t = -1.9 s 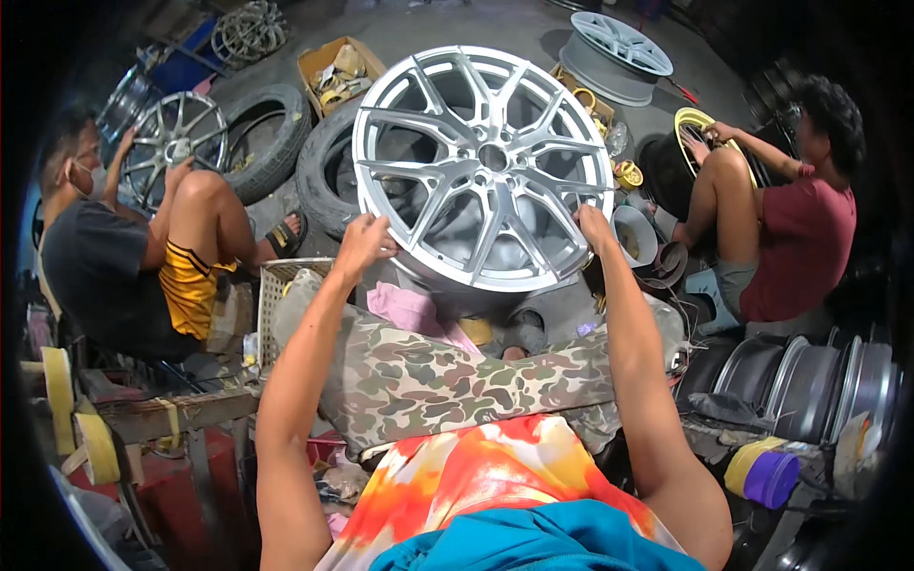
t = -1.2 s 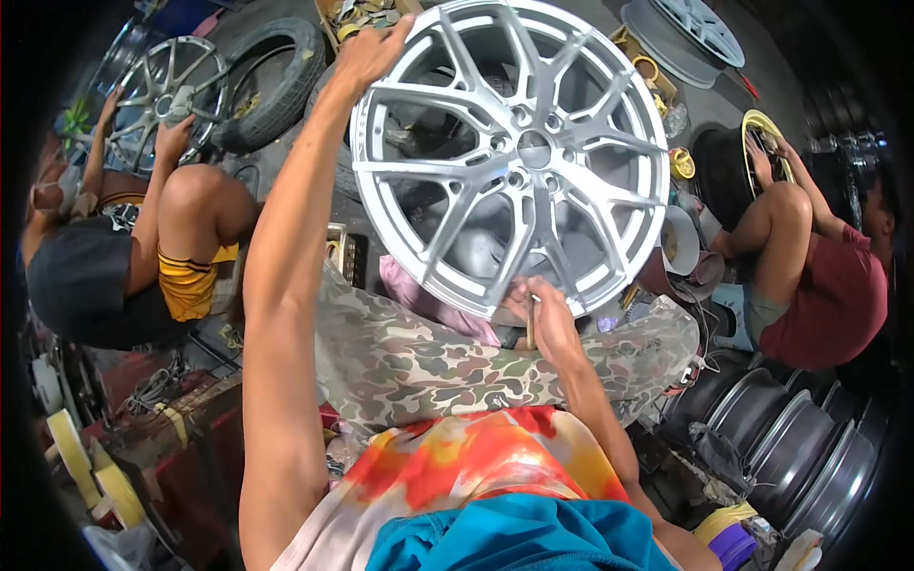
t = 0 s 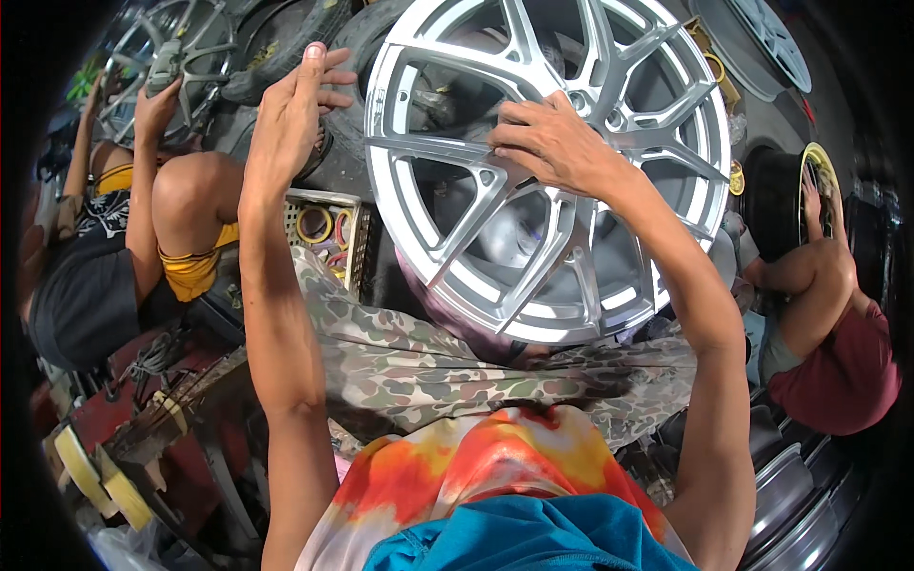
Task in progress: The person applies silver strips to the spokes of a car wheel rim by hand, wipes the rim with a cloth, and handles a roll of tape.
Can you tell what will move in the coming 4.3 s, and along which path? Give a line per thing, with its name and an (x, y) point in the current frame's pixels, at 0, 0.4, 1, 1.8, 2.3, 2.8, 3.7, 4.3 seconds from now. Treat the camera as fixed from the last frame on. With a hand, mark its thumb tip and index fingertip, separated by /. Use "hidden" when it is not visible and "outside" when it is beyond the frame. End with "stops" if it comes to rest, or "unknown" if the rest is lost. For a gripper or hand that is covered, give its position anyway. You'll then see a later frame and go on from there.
silver alloy wheel rim: (568, 126) (562, 128) (562, 131) (554, 138) (562, 139) (565, 140) (566, 143) (570, 146)
left hand: (314, 44)/(344, 52) (311, 49)/(339, 57) (325, 42)/(354, 65) (337, 48)/(360, 86) (334, 46)/(368, 89) (333, 45)/(368, 89) (376, 96)/(363, 84) (414, 154)/(442, 95)
right hand: (501, 149)/(501, 144) (506, 156)/(503, 147) (439, 136)/(441, 127) (390, 125)/(393, 110) (410, 129)/(411, 115) (420, 137)/(419, 124) (487, 154)/(483, 142) (645, 165)/(643, 155)

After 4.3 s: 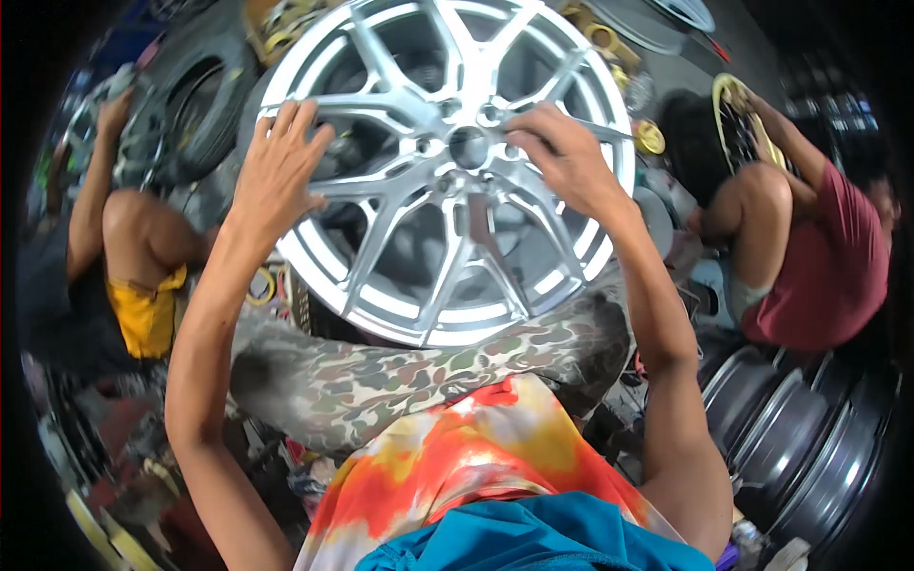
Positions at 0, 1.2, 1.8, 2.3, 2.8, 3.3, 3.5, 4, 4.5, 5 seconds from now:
small utility knife: hidden (633, 340) (682, 321) (416, 240) (357, 210) (349, 207) (350, 207) (367, 203) stops
left hand: (318, 192)/(326, 134) (296, 215)/(294, 236) (240, 105)/(255, 114) (215, 113)/(234, 112) (236, 104)/(255, 109) (231, 111)/(251, 115) (231, 111)/(251, 116) (231, 111)/(250, 116) (238, 112)/(257, 117) (239, 111)/(257, 117)
right hand: (521, 141)/(518, 133) (629, 334)/(636, 333) (675, 321)/(680, 317) (409, 240)/(403, 220) (353, 218)/(345, 195) (345, 215)/(340, 194) (348, 213)/(341, 194) (366, 212)/(358, 191) stops

